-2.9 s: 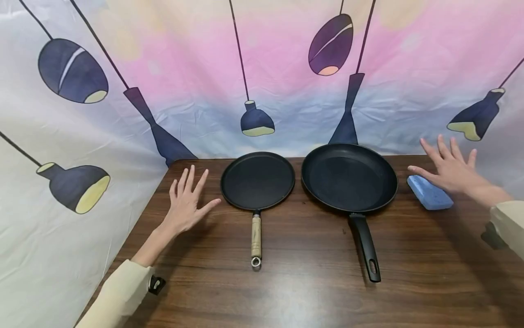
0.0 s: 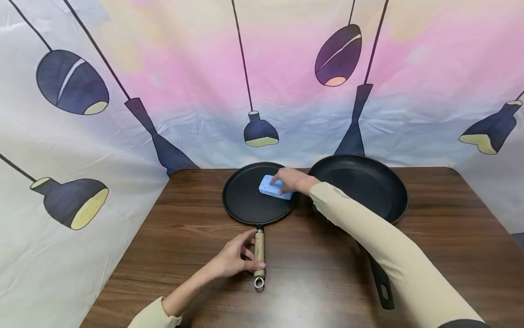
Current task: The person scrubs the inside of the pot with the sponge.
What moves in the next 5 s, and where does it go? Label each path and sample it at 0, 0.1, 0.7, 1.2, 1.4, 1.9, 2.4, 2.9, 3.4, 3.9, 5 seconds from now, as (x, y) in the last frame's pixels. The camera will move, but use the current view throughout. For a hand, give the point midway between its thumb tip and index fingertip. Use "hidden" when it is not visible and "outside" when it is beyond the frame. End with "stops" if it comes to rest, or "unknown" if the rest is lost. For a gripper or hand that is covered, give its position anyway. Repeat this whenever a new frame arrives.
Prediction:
light blue sponge: (276, 187) (277, 188) (269, 200) (243, 204) (238, 192) (249, 175) (271, 174) (277, 196) (252, 210) (239, 188) (278, 192)
right hand: (266, 189) (268, 190) (262, 205) (234, 208) (229, 196) (243, 177) (266, 174) (270, 200) (246, 214) (232, 192) (271, 196)

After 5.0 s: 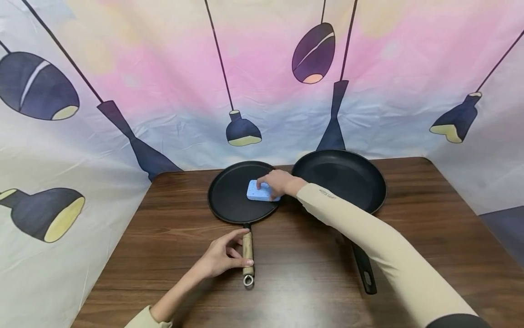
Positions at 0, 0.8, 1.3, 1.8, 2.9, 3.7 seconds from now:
light blue sponge: (263, 190) (228, 201) (223, 184) (254, 172) (232, 206) (243, 172)
right hand: (256, 195) (221, 205) (218, 186) (248, 175) (228, 213) (237, 175)

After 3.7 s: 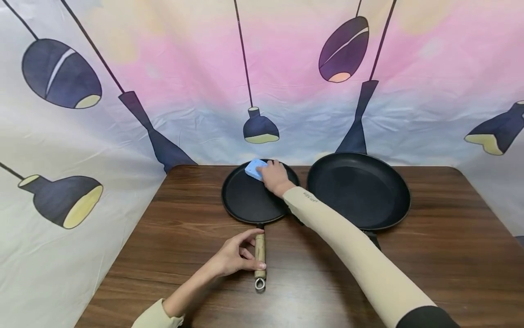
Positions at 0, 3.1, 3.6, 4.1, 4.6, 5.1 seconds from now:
light blue sponge: (258, 170) (275, 182) (250, 207) (256, 171) (273, 194) (240, 197)
right hand: (252, 173) (269, 182) (242, 210) (249, 174) (265, 199) (234, 202)

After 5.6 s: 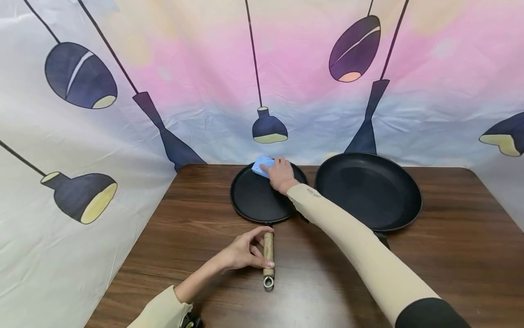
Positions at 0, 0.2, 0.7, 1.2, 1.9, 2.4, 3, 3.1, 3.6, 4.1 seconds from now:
light blue sponge: (265, 167) (279, 166) (296, 188) (260, 211) (259, 168) (284, 176) (336, 174) (349, 180) (343, 193) (345, 175)
left hand: (267, 249) (266, 248) (267, 248) (267, 248) (267, 248) (267, 248) (277, 239) (289, 238) (360, 270) (389, 265)
right hand: (258, 170) (272, 166) (286, 191) (252, 214) (250, 171) (277, 180) (327, 173) (338, 182) (334, 195) (336, 177)

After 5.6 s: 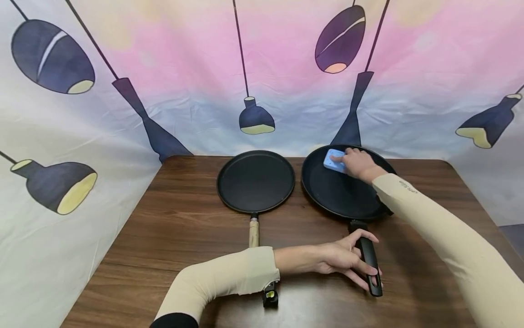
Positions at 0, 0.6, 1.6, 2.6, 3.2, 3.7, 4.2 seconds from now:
light blue sponge: (338, 161) (342, 199) hidden hidden (335, 199) (330, 162) (382, 167)
right hand: (332, 163) (334, 201) unknown

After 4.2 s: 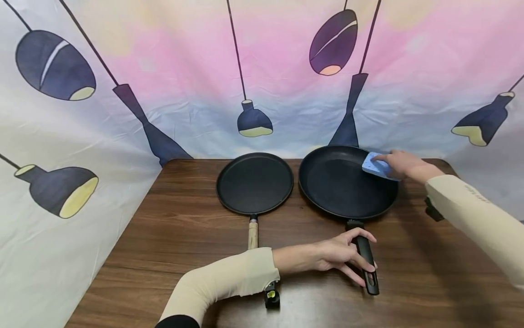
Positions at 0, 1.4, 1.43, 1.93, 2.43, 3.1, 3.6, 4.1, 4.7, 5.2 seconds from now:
light blue sponge: (380, 167) (312, 155) (315, 153) (380, 157) (366, 199) (332, 161) (330, 179) (329, 199) (335, 163) hidden
right hand: (374, 167) (305, 157) (308, 156) (372, 160) (357, 199) (326, 163) unknown

